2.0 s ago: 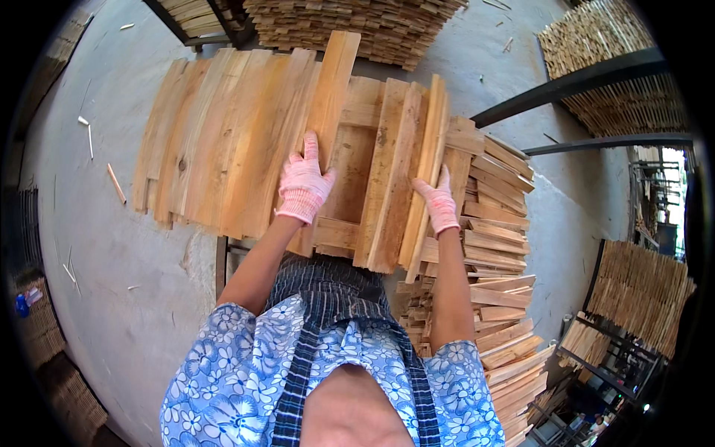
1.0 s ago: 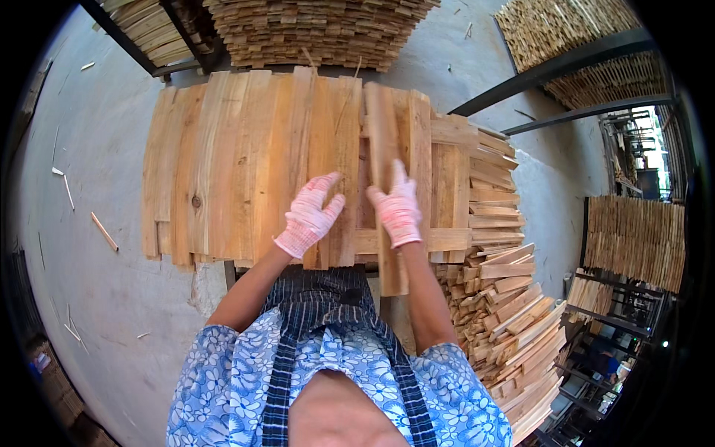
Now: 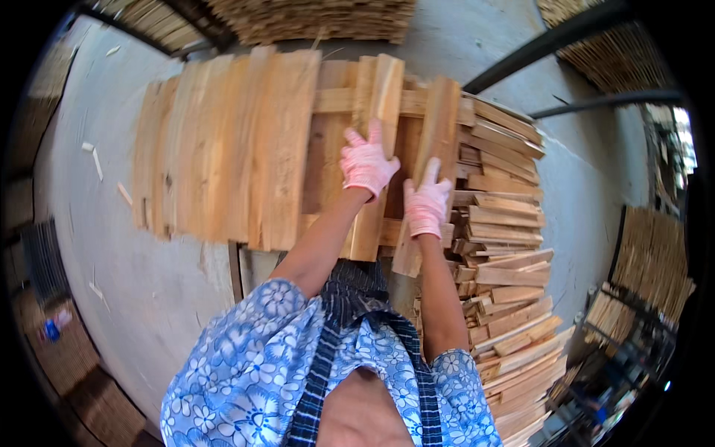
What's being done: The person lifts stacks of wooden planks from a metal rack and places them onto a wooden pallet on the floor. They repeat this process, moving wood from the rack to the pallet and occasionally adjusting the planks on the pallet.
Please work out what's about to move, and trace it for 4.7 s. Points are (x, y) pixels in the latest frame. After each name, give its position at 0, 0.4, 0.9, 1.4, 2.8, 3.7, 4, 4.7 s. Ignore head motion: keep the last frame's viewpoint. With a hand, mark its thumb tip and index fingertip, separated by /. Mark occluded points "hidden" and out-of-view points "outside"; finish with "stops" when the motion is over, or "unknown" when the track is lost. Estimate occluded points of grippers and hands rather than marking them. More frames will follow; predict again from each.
small bunch of wooden planks: (431, 168) (391, 141) (290, 120) (294, 29) (221, 54) (229, 81) stops
pair of wooden planks: (374, 156) (278, 149) (203, 259) (256, 253) (258, 239) (206, 193) (187, 225) (469, 236)
left hand: (394, 163)/(371, 120) (298, 143)/(266, 111) (198, 255)/(212, 242) (250, 250)/(255, 241) (240, 238)/(244, 241) (207, 216)/(203, 209) (224, 170)/(218, 144) (506, 195)/(494, 182)
right hand: (411, 181)/(443, 158) (371, 162)/(393, 125) (292, 143)/(282, 109) (272, 47)/(265, 11) (219, 70)/(207, 49) (277, 210)/(254, 184) (234, 222)/(229, 204) (475, 225)/(476, 230)

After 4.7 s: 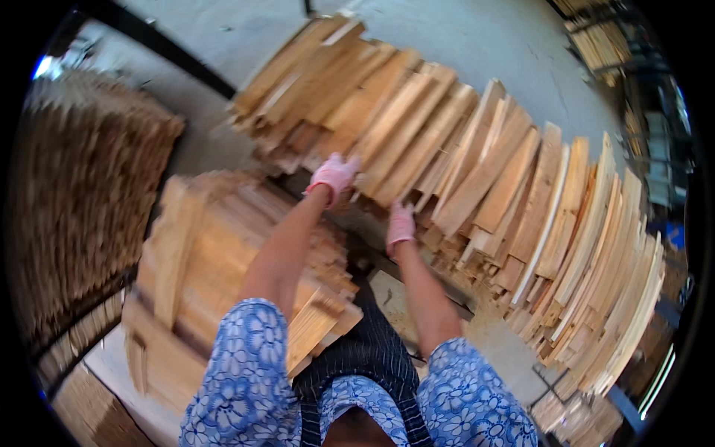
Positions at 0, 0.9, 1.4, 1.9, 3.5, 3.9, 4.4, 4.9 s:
bundle of wooden planks: (404, 134) (411, 133) (414, 197) (366, 219) (248, 265) (248, 265) (276, 249) (291, 246)
pair of light wooden planks: hidden hidden hidden hidden (300, 235) (318, 174) (289, 228) (289, 228)
few pale wooden planks: hidden hidden hidden hidden hidden (293, 242) (265, 259) (249, 273)
left hand: (361, 168)/(343, 163) (396, 155)/(364, 145) (420, 192)/(383, 178) (372, 262)/(322, 178) (345, 182)/(299, 171) (310, 224)/(261, 209) (271, 235)/(237, 233) (258, 260)/(227, 252)
right hand: (381, 209)/(392, 202) (400, 165)/(416, 177) (435, 201)/(419, 200) (427, 230)/(408, 205) (444, 151)/(450, 125) (364, 182)/(370, 150) (266, 222)/(280, 185) (277, 216)/(287, 166)

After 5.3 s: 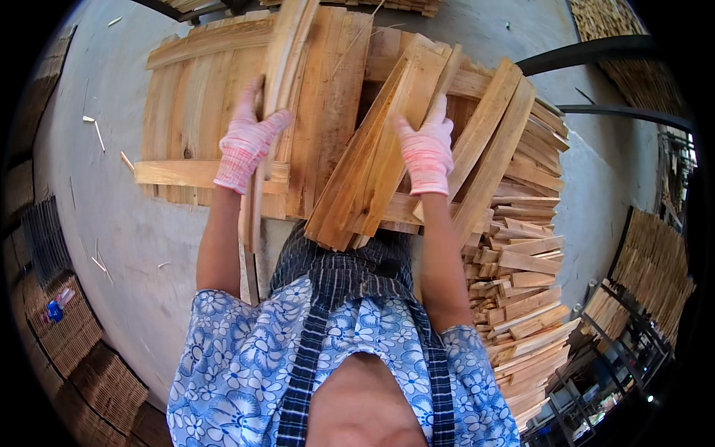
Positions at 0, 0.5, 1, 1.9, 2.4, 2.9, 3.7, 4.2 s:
bundle of wooden planks: (382, 151) (398, 156) (398, 156) (398, 156) (400, 150) (464, 156) (434, 140) (436, 131)
pair of light wooden planks: (486, 145) (484, 155) (481, 158) (468, 163) (404, 125) stops
few pale wooden planks: (268, 117) (256, 113) (276, 114) (393, 133) (250, 118) (244, 119) (244, 119) (241, 108)
left hand: (287, 115)/(258, 80) (264, 125)/(240, 98) (282, 129)/(256, 100) (396, 158)/(390, 104) (261, 127)/(242, 87) (382, 150)/(377, 107) (350, 146)/(335, 105) (253, 122)/(230, 91)
right hand: (397, 120)/(433, 103) (464, 127)/(493, 116) (450, 138)/(471, 132) (488, 150)/(514, 146) (405, 129)/(445, 114) (491, 139)/(509, 115) (434, 111)/(461, 98) (415, 121)/(453, 88)

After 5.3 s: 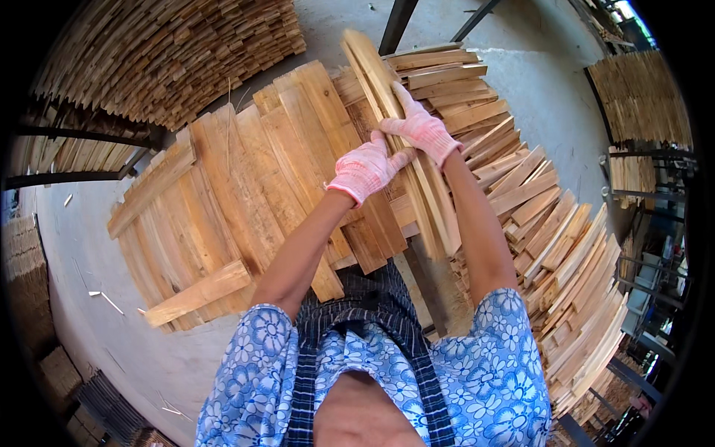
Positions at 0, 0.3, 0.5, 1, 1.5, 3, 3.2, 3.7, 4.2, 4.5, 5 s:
bundle of wooden planks: (402, 140) (375, 141) (385, 142) (412, 138) (448, 115) stops
bundle of wooden planks: hidden hidden hidden (481, 80) (453, 91) (461, 89) (469, 93) (475, 158) (443, 96) (233, 170) (175, 224)
left hand: (411, 158)/(372, 134) (357, 175)/(338, 150) (331, 163)/(323, 147) (452, 80)/(437, 68) (413, 90)/(404, 68) (453, 104)/(435, 101) (462, 121)/(440, 108) (503, 191)/(468, 190) (463, 211)/(422, 155) (313, 248)/(262, 216) (229, 259)/(207, 251)
right hand: (380, 126)/(398, 88) (359, 135)/(380, 103) (363, 132)/(379, 105) (398, 127)/(398, 114) (437, 122)/(449, 143) (455, 108)/(436, 107) (461, 117)/(443, 118) (465, 179)/(482, 173) (472, 134)/(463, 115) (280, 162)/(292, 140) (372, 153)/(384, 119)

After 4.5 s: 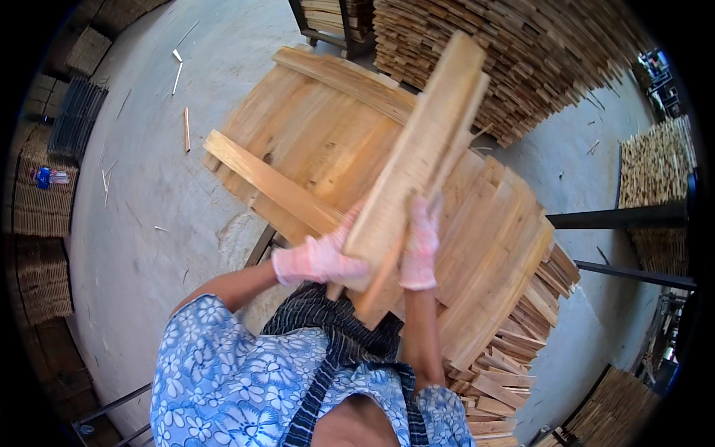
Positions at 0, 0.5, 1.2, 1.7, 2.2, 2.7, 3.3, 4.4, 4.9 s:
bundle of wooden planks: (416, 173) (321, 128) (371, 149) (357, 150) (388, 149) (235, 90) (279, 105) (302, 87) (376, 102)
long wooden plank: hidden (472, 257) (552, 314) (554, 324) (541, 301) (543, 306) (540, 317) (510, 280) (552, 239)
left hand: (377, 269)/(369, 204) (304, 188)/(298, 163) (357, 161)/(338, 120) (337, 149)/(323, 113) (377, 153)/(358, 116) (245, 82)/(234, 78) (295, 91)/(295, 90) (280, 95)/(275, 75) (337, 109)/(335, 79)
right hand: (429, 200)/(440, 192) (467, 264)/(494, 255) (517, 303)/(530, 299) (512, 300)/(525, 296) (522, 307)/(525, 305) (545, 325)/(537, 325) (543, 334)/(537, 341) (504, 300)/(513, 294) (479, 304)/(469, 306)

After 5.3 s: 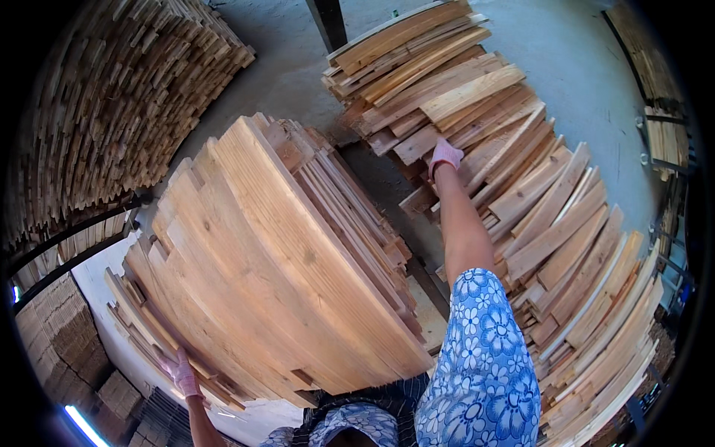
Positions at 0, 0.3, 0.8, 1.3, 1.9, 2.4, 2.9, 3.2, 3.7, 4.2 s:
bundle of wooden planks: (165, 341) (165, 342) (169, 329) (172, 371) (308, 360) (341, 332) (351, 337) (346, 335) (338, 336) (346, 342)
knotty wooden plank: (492, 129) (484, 112) (528, 145) (296, 243) (261, 216) (277, 199) (349, 49) (301, 40) (194, 150) (194, 135)
left hand: (177, 350)/(152, 345) (178, 352)/(153, 348) (192, 336)/(159, 330) (175, 374)/(156, 357) (313, 362)/(315, 345) (341, 327)/(347, 311) (359, 336)/(370, 313) (354, 330)/(362, 305) (353, 337)/(356, 311) (351, 332)/(357, 315)
right hand: (439, 137)/(454, 150) (438, 122)/(452, 139) (511, 238)/(520, 213) (414, 308)/(400, 261) (337, 237)/(296, 198) (319, 216)/(284, 174) (301, 35)/(311, 11) (264, 54)/(252, 15) (198, 170)/(170, 156) (193, 162)/(162, 150)

